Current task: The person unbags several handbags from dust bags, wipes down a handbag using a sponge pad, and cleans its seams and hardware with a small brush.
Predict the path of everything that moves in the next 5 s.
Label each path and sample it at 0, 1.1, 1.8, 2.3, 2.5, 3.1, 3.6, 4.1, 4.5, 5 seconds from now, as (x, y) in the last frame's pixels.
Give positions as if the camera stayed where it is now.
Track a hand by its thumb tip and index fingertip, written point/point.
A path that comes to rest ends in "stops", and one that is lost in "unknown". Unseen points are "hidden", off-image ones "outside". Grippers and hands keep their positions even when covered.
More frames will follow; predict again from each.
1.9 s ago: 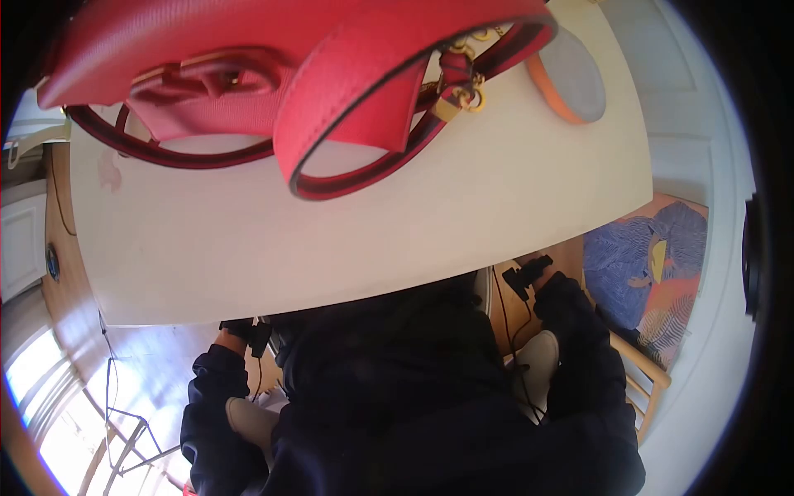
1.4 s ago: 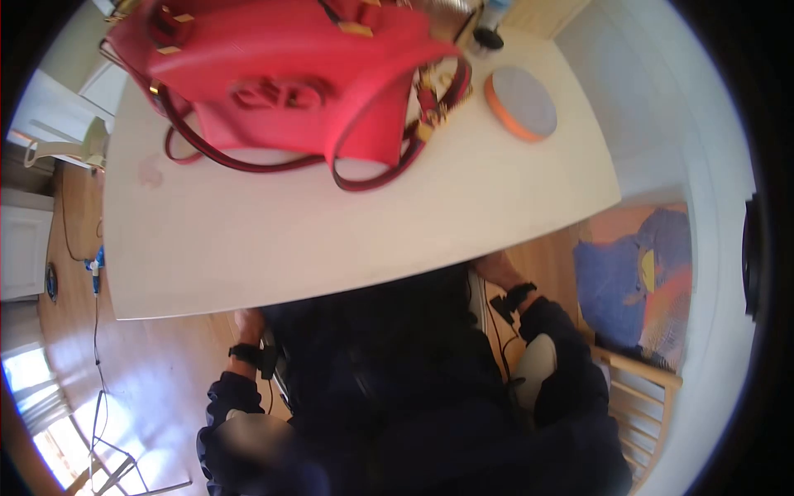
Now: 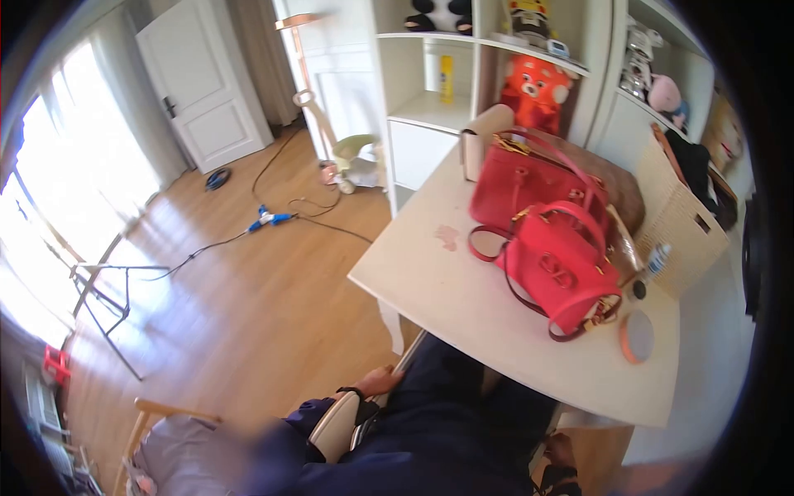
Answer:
cream padded armchair: (335, 428) outside outside outside stops
left hand: (403, 372)/(392, 375) (387, 366)/(381, 366) (386, 364)/(385, 366) (391, 363)/(386, 365) (454, 407)/(450, 402) outside outside outside outside (480, 171)/(487, 188)
right hand: (544, 438)/(541, 444) (541, 436)/(539, 447) (543, 434)/(539, 448) (572, 453)/(567, 463) (592, 460)/(589, 466) (601, 445)/(600, 448) (603, 443)/(600, 447) (602, 440)/(599, 445) (616, 432)/(615, 435) (658, 358)/(657, 363)

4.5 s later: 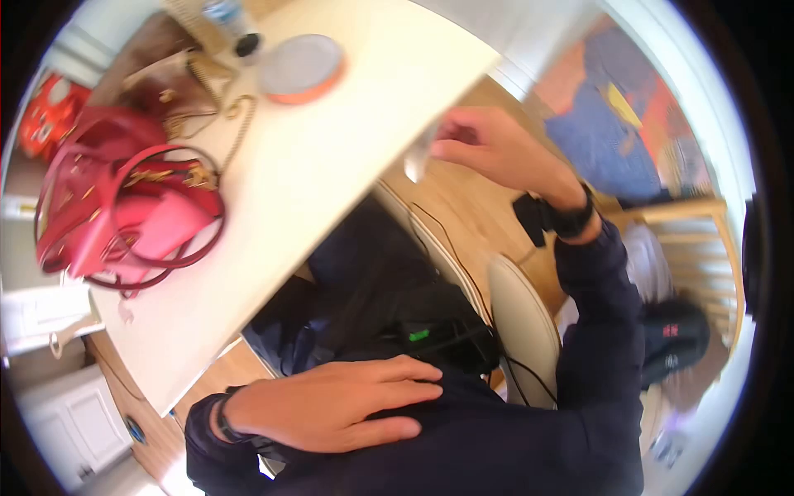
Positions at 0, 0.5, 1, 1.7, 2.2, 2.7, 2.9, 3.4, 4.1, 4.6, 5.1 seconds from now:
left hand: (416, 430)/(430, 389) (46, 340)/(57, 325) unknown
right hand: (434, 151)/(442, 149) (320, 49)/(337, 49) unknown

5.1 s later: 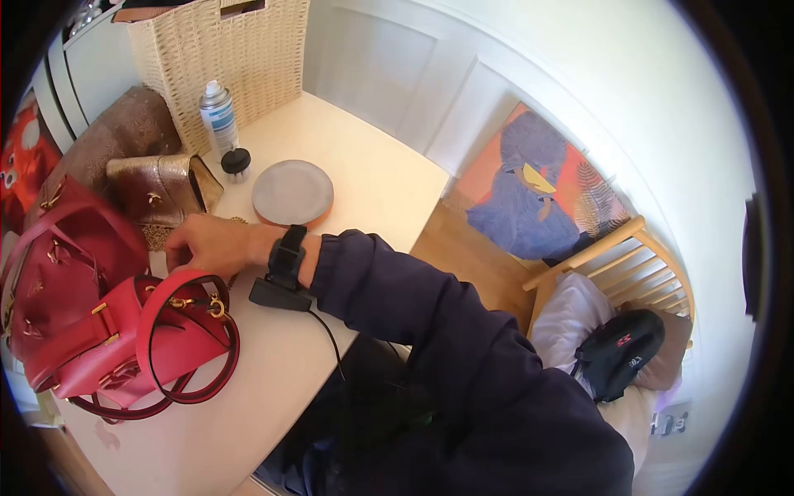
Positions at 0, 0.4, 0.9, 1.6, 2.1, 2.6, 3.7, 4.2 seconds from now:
right hand: (166, 289)/(178, 275) (170, 289)/(179, 274) (164, 292)/(176, 274) (169, 287)/(177, 272) (171, 288)/(180, 271) (170, 285)/(178, 272) (169, 283)/(186, 268) (175, 274)/(175, 261)

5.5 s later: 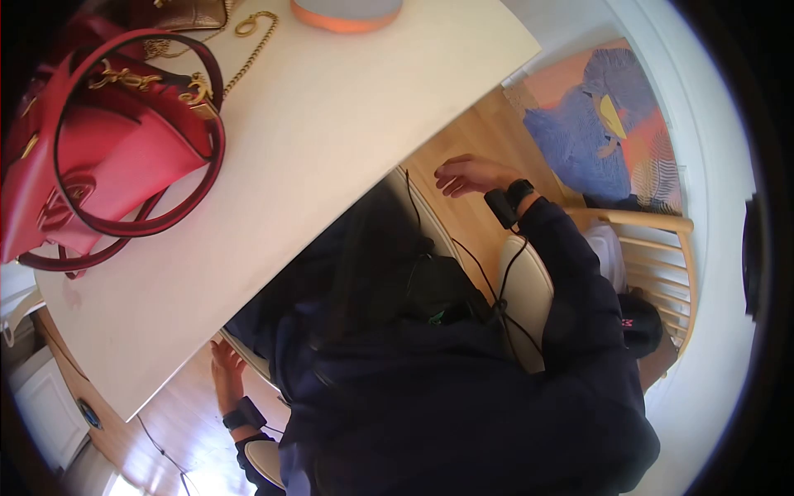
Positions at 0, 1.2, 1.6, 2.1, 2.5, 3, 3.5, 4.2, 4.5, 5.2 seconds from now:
cream padded armchair: (526, 298) (516, 293) (512, 291) (500, 257) (487, 222) (468, 206) (255, 431) (503, 267) stops
left hand: (211, 345)/(230, 332) (220, 344)/(239, 332) (212, 343)/(229, 332) (138, 297)/(152, 282) (106, 314)/(116, 293) (126, 366)/(132, 346) (203, 442)/(202, 422) (180, 364)/(193, 350) (185, 335)/(201, 324) (189, 340)/(199, 333)
right hand: (439, 169)/(437, 178) (432, 131)/(434, 137) (406, 197)/(402, 206) (348, 105)/(342, 115) (349, 78)/(342, 85) (355, 75)/(350, 79) (340, 83)/(336, 86) (470, 90)/(468, 76) (496, 67)/(495, 69) outside

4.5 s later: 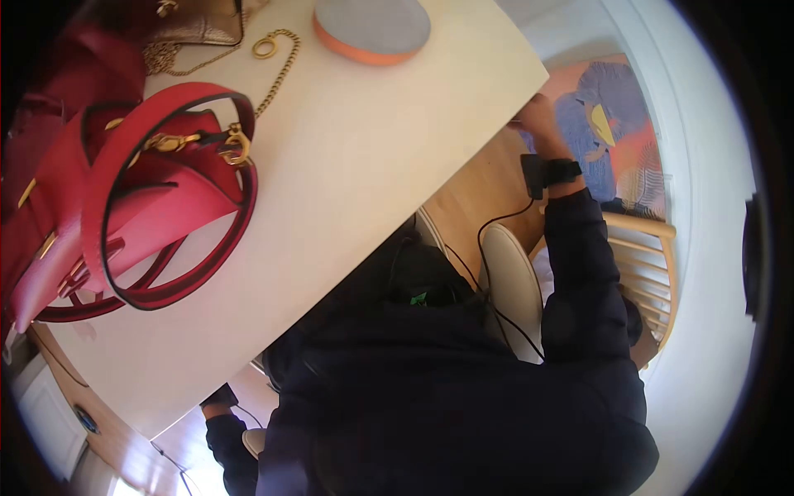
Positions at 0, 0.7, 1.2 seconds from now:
left hand: (194, 344)/(208, 330) (195, 346)/(204, 338) (184, 362)/(192, 352)
right hand: (506, 90)/(503, 90) outside unknown

